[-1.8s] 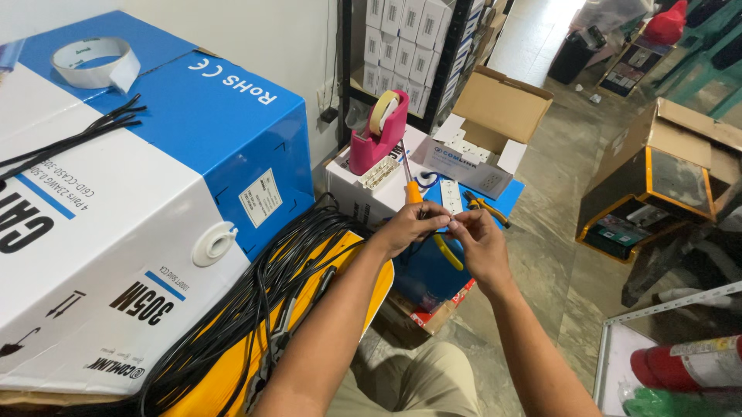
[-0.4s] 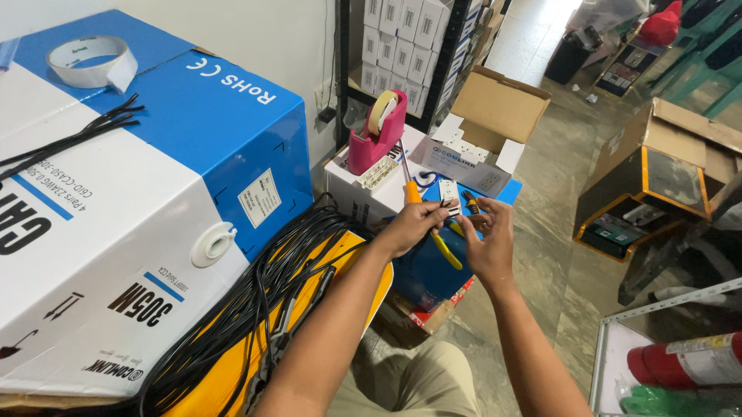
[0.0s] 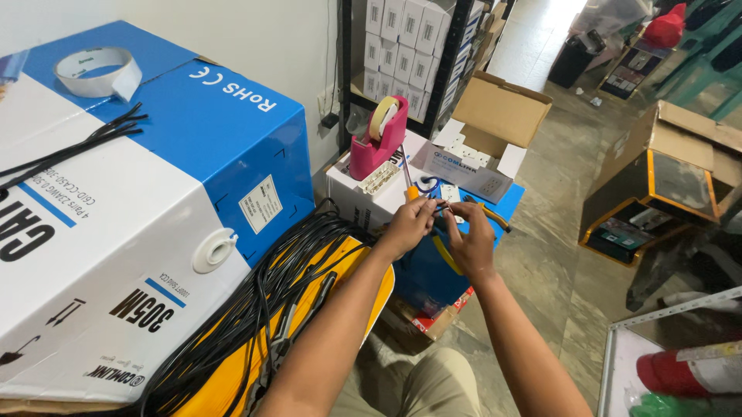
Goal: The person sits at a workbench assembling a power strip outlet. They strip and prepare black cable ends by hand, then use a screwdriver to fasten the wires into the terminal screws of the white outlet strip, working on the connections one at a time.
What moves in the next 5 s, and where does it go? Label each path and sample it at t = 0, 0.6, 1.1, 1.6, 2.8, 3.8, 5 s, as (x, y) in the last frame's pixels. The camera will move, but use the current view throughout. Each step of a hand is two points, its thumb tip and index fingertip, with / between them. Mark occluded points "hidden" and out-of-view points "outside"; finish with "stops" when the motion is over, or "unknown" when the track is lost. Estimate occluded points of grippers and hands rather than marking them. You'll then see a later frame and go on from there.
black two-core cable: (436, 211) (423, 192) (430, 206) (420, 208) (418, 208) (433, 204) (447, 210)
left hand: (437, 204)/(447, 208) (422, 185)/(428, 188) (428, 202)/(431, 210) (434, 207)/(434, 205) (432, 208)/(436, 205) (451, 203)/(454, 200) (458, 207)/(464, 210)
right hand: (447, 215)/(455, 209) (444, 196)/(451, 190) (446, 209)/(450, 202) (441, 211)/(447, 203) (440, 209)/(444, 211) (457, 211)/(459, 210) (475, 218)/(475, 202)

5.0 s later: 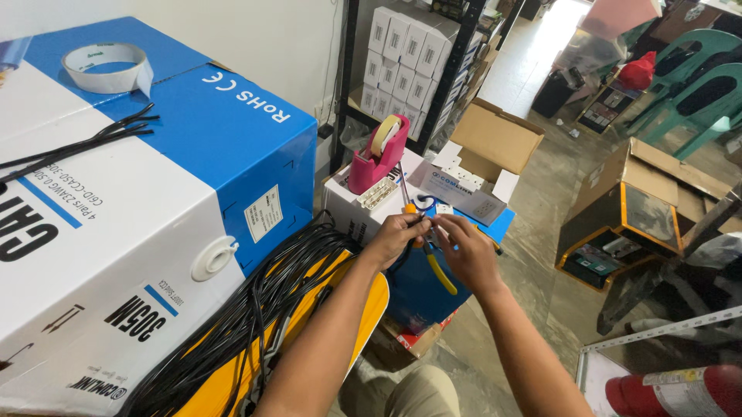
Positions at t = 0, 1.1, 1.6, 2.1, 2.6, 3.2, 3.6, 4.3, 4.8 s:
black two-core cable: (417, 224) (424, 234) (425, 236) (424, 235) (425, 235) (428, 231) stops
left hand: (428, 222)/(433, 225) (430, 230)/(434, 235) (430, 230)/(435, 233) (429, 229)/(434, 232) (432, 235)/(436, 231) (436, 235)/(439, 232) (434, 236)/(437, 236) stops
right hand: (440, 232)/(440, 218) (452, 249)/(441, 234) (445, 243)/(445, 234) (444, 239)/(443, 232) (443, 240)/(444, 233) (448, 234)/(445, 245) (445, 246)/(443, 237) (437, 245)/(446, 238) (444, 231)/(442, 236)

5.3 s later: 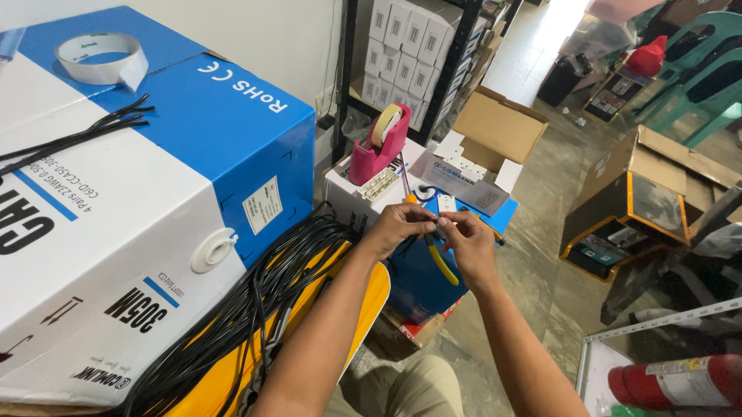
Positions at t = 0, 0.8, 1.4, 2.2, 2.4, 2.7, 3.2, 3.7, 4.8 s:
orange-handled screwdriver: (409, 192) (409, 192) (409, 192) (409, 192) (409, 192) (409, 192) (409, 192) (409, 192) (387, 187)
left hand: (432, 227)/(433, 218) (427, 214)/(435, 212) (431, 219)/(432, 218) (423, 210)/(430, 203) (422, 211)/(425, 206) (421, 209)/(425, 200) (426, 215)/(426, 208) (420, 202)/(420, 197) (410, 224)/(404, 218)
right hand: (442, 220)/(441, 217) (435, 233)/(434, 233) (440, 221)/(441, 222) (445, 222)/(452, 220) (422, 232)/(428, 231) (417, 225)/(426, 223) (424, 227)/(426, 225) (416, 232)/(417, 227) (433, 215)/(426, 225)

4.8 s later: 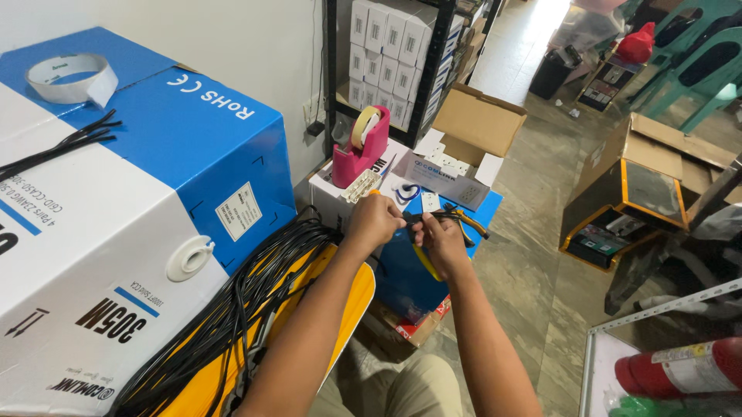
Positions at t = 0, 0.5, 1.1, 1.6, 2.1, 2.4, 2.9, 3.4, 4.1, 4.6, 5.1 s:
left hand: (403, 224)/(397, 219) (405, 233)/(390, 227) (409, 207)/(416, 212) (411, 204)/(415, 204) (418, 212)/(421, 218) (421, 217)/(420, 223) (409, 210)/(410, 215) (408, 208)/(417, 209) (416, 217)/(415, 221) (412, 218)/(418, 214) (400, 197)/(404, 195)
right hand: (426, 214)/(419, 225) (423, 219)/(428, 226) (417, 223)/(418, 226) (410, 228)/(410, 229) (425, 220)/(427, 211) (431, 218)/(433, 216) (420, 224)/(425, 223) (425, 219)/(427, 218) (425, 219)/(425, 215) (428, 217)/(432, 211) (403, 237)/(402, 233)

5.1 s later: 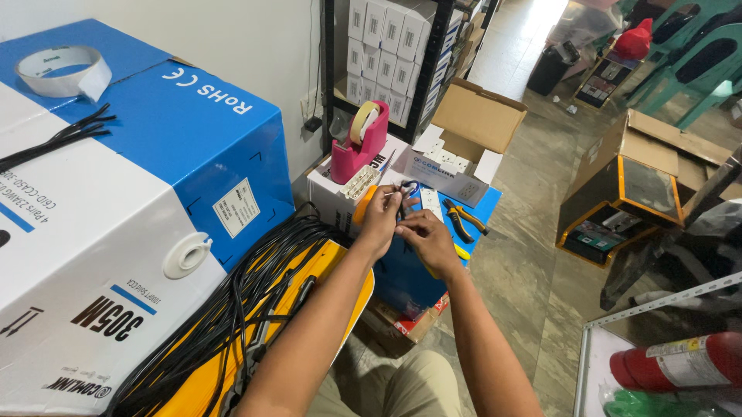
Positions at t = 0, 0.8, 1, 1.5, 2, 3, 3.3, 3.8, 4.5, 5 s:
black two-core cable: (401, 213) (404, 215) (406, 215) (411, 214) (409, 215) (414, 222) (414, 226) (414, 224) (413, 224) (411, 216)
left hand: (397, 194)/(401, 191) (400, 196)/(410, 195) (402, 198)/(413, 196) (412, 211)/(417, 207) (409, 210)/(413, 207) (418, 228)/(420, 227) (415, 221)/(421, 235) (413, 223)/(418, 228) (412, 222)/(419, 229) (409, 210)/(417, 218)
right hand: (400, 233)/(399, 229) (405, 234)/(409, 237) (406, 233)/(410, 238) (428, 212)/(421, 202) (418, 218)/(418, 221) (425, 216)/(422, 216) (427, 217)/(424, 219) (427, 216)/(427, 215) (426, 216)/(424, 217) (426, 218)/(422, 209)

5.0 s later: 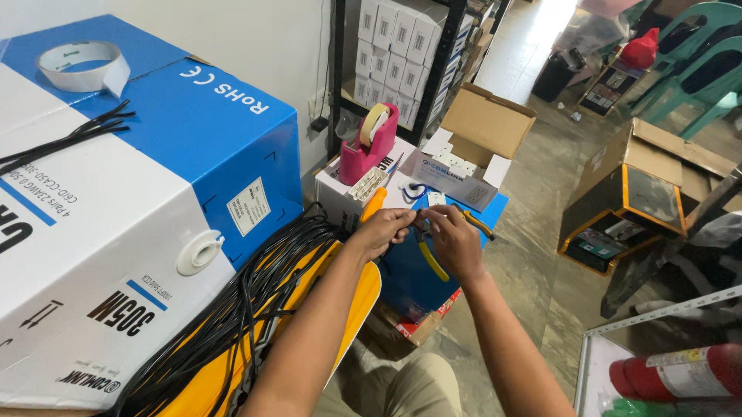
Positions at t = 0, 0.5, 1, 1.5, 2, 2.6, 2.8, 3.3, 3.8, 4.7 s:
left hand: (413, 212)/(421, 220) (418, 216)/(426, 220) (421, 216)/(423, 219) (423, 214)/(426, 217) (423, 218)/(426, 219) (421, 219)/(425, 220) (421, 217)/(426, 217) (420, 220)/(422, 226) (422, 221)/(423, 228) (428, 223)/(431, 230)
right hand: (431, 221)/(427, 211) (441, 227)/(432, 209) (435, 220)/(435, 214) (445, 211)/(440, 212) (439, 220)/(439, 218) (435, 222)/(436, 216) (439, 216)/(437, 221) (441, 225)/(433, 215) (445, 235)/(441, 222) (438, 227)/(442, 216)

